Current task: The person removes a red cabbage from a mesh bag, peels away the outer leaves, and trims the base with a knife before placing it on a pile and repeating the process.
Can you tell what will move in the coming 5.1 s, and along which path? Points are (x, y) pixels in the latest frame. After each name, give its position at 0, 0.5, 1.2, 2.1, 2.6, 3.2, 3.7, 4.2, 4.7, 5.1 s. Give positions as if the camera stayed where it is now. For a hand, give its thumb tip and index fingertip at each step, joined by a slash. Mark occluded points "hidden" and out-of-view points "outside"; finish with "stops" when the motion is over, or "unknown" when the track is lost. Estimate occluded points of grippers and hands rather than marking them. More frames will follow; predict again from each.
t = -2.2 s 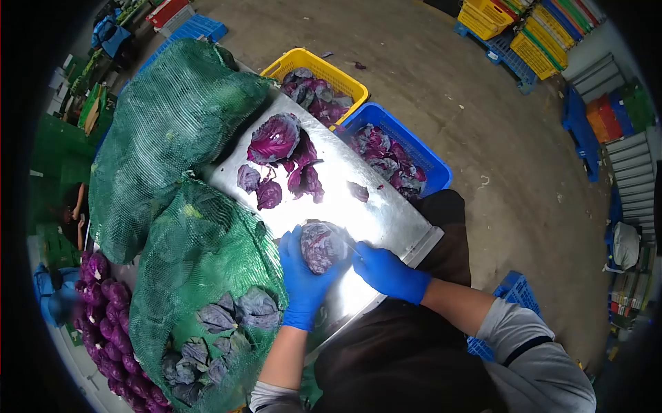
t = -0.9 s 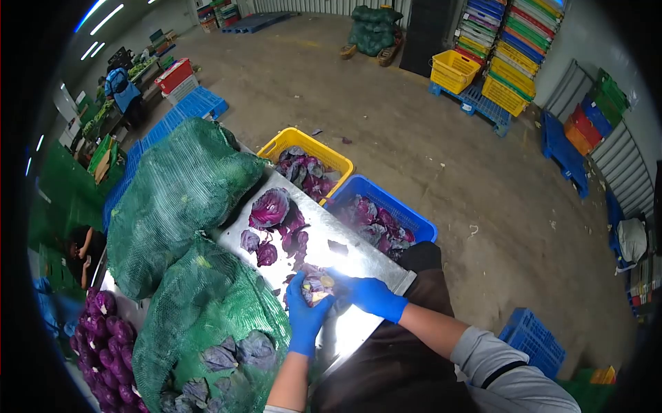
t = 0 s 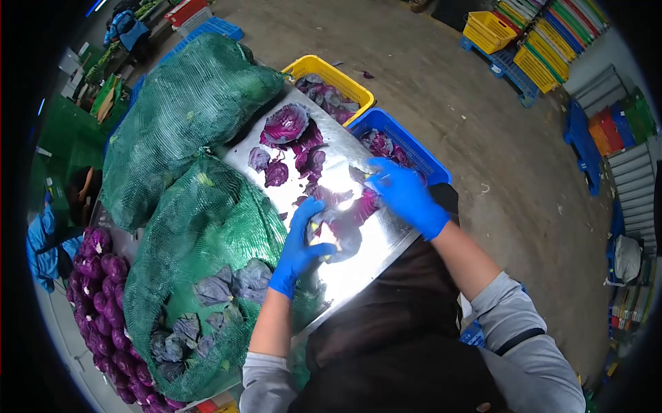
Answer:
red cabbage head: (333, 233) (330, 220) (333, 215) (335, 225) (340, 219) (321, 224) (330, 235) (327, 230) (339, 214) (347, 225)
curved knife: (362, 172) (362, 183) (333, 196) (330, 204) (344, 173) (362, 210) (335, 202) (331, 192) (341, 206) (350, 176)
left hand: (335, 250)/(317, 206) (343, 240)/(307, 202) (365, 224)/(314, 190) (364, 230)/(320, 189) (361, 238)/(315, 204) (341, 245)/(294, 214) (336, 257)/(313, 214) (343, 249)/(304, 218) (361, 219)/(333, 190) (365, 251)/(325, 211)
right hand: (370, 191)/(365, 171) (368, 197)/(371, 188) (342, 211)/(328, 193) (351, 223)/(359, 186) (357, 187)/(360, 181) (366, 217)/(365, 208) (344, 212)/(344, 211) (346, 221)/(346, 202) (364, 221)/(368, 187) (359, 183)/(355, 181)

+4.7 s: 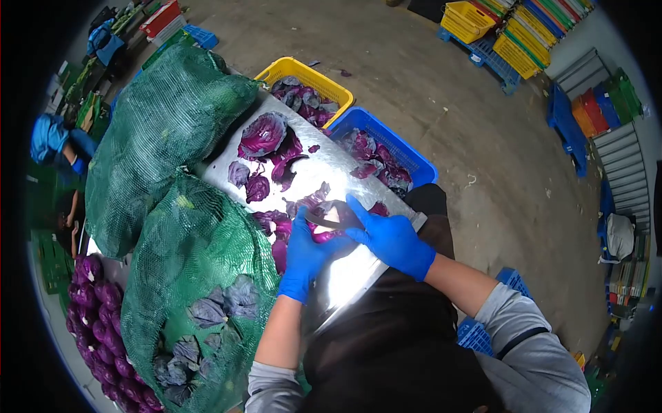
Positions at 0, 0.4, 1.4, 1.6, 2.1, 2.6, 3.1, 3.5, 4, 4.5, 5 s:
red cabbage head: (325, 229) (335, 239) (336, 246) (333, 245) (328, 239) (323, 233) (321, 212) (328, 214) (339, 231) (326, 225) (337, 232)
curved knife: (327, 221) (334, 188) (338, 204) (339, 193) (361, 211) (336, 210) (344, 199) (326, 204) (357, 171) (375, 203) (343, 210)
left hand: (349, 234)/(317, 204) (355, 263)/(311, 226) (346, 277)/(306, 230) (345, 272)/(302, 231) (342, 262)/(301, 222) (327, 259)/(295, 233) (345, 229)/(290, 199) (349, 229)/(307, 191) (357, 257)/(312, 209) (337, 246)/(303, 210) (358, 236)/(316, 206)
right hand: (352, 234)/(353, 199) (343, 195)/(339, 191) (345, 221)/(345, 214) (347, 219)/(350, 210) (364, 228)/(362, 214) (339, 231)/(334, 200) (346, 224)/(355, 192) (347, 218)/(344, 183) (348, 183)/(352, 181) (367, 216)/(365, 207) (353, 231)/(349, 204)

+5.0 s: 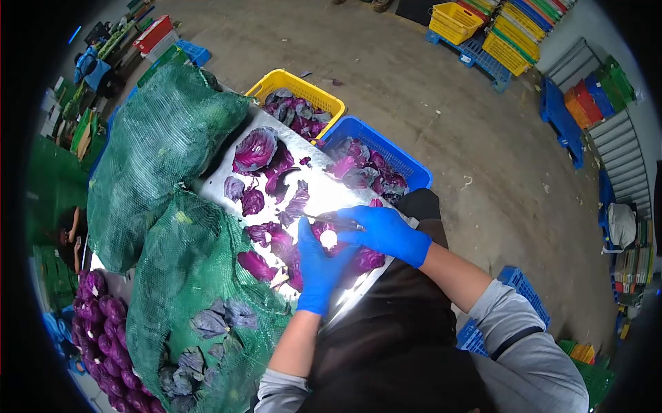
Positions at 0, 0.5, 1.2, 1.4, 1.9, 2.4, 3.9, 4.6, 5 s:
red cabbage head: (329, 241) (335, 251) (324, 259) (320, 260) (316, 265) (301, 275) (258, 286) (260, 271) (271, 278)
curved knife: (333, 220) (330, 216) (335, 238) (338, 226) (304, 236) (341, 214) (330, 206) (299, 253) (299, 215)
left hand: (349, 244)/(308, 217) (350, 270)/(305, 234) (340, 287)/(301, 239) (334, 286)/(296, 240) (339, 277)/(294, 247) (304, 293)/(285, 254) (259, 286)/(245, 266) (265, 322)/(234, 256) (259, 310)/(246, 253)
right hand: (344, 239)/(339, 213) (345, 230)/(341, 220) (348, 255)/(334, 235) (350, 238)/(339, 221) (328, 257)/(313, 232) (350, 222)/(349, 214) (351, 216)/(350, 209) (289, 289)/(271, 229) (299, 270)/(294, 218)

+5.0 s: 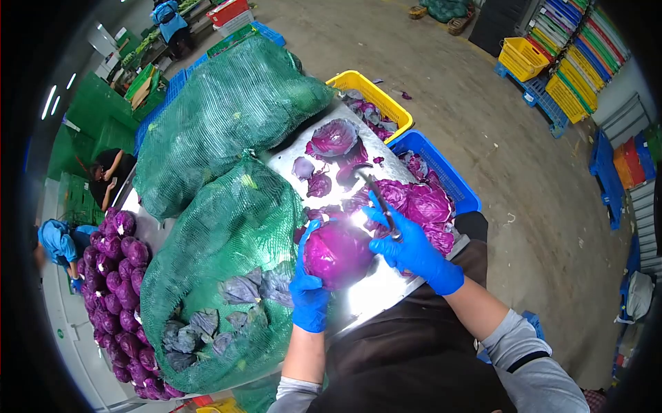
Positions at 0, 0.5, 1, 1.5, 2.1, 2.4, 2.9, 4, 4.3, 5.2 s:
red cabbage head: (337, 254) (337, 250) (351, 254) (358, 256) (369, 264) (362, 261) (351, 260) (327, 266) (327, 261) (333, 265)
curved knife: (380, 202) (375, 242) (377, 234) (354, 253) (359, 224) (377, 238) (371, 242) (392, 232) (382, 233) (324, 274)
left hand: (319, 281)/(316, 226) (330, 284)/(311, 227) (372, 267)/(330, 234) (378, 263)/(347, 238) (386, 283)/(344, 244) (382, 283)/(339, 246) (367, 277)/(327, 249) (300, 270)/(314, 250) (295, 259)/(325, 244) (303, 252)/(333, 243)
right hand: (368, 252)/(372, 205) (361, 265)/(365, 218) (381, 246)/(386, 215) (371, 265)/(374, 234) (369, 233)/(372, 228) (379, 245)/(384, 238) (380, 260)/(377, 244) (382, 243)/(382, 217) (369, 256)/(371, 247) (352, 277)/(333, 251)

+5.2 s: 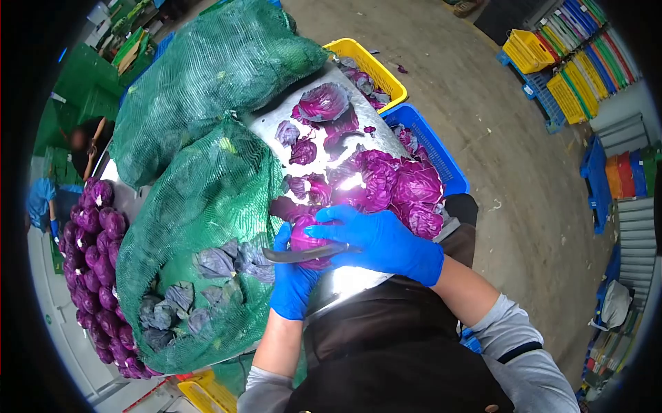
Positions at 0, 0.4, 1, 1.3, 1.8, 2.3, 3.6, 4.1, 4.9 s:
curved knife: (304, 254) (321, 235) (350, 211) (377, 170) (313, 214) (321, 225) (369, 223) (324, 218) (386, 181)
left hand: (281, 226)/(315, 216) (287, 226)/(322, 217) (276, 226)/(314, 217) (270, 229)/(307, 214) (266, 228)/(304, 210) (273, 225)/(308, 211) (293, 239)/(305, 214) (310, 236)/(310, 212) (301, 236)/(313, 219)
right hand: (335, 258)/(315, 229) (345, 252)/(333, 222) (338, 224)/(332, 199) (361, 218)/(349, 200) (336, 247)/(323, 204) (339, 257)/(336, 227) (349, 255)/(357, 232) (343, 235)/(344, 203) (373, 216)/(371, 210)

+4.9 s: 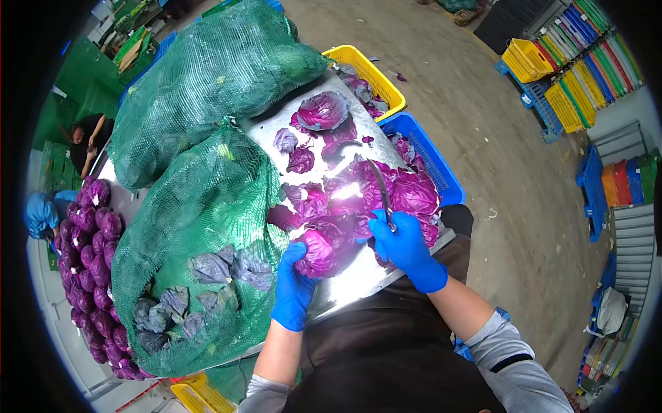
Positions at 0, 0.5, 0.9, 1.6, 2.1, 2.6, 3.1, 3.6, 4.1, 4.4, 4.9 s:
red cabbage head: (322, 249) (336, 254) (351, 269) (320, 238) (320, 256) (302, 254) (319, 256) (323, 255) (230, 273) (255, 262) (240, 248)
curved knife: (383, 193) (326, 213) (372, 225) (360, 228) (352, 238) (365, 206) (334, 215) (305, 224) (279, 232) (295, 235) (297, 239)
left hand: (297, 246)/(310, 228) (325, 262)/(319, 225) (338, 275)/(345, 236) (281, 224)/(326, 206) (275, 240)/(310, 226) (257, 242)/(293, 222) (284, 242)/(309, 230) (287, 241)/(307, 230) (193, 277)/(213, 257) (233, 261)/(235, 247) (211, 247)/(226, 235)
right hand: (369, 228)/(367, 221) (346, 243)/(342, 214) (355, 238)/(351, 221) (348, 248)/(347, 214) (338, 260)/(329, 221) (359, 239)/(359, 227) (418, 197)/(438, 170) (398, 203)/(405, 178) (267, 246)/(272, 218) (289, 247)/(282, 225) (295, 250)/(283, 238)

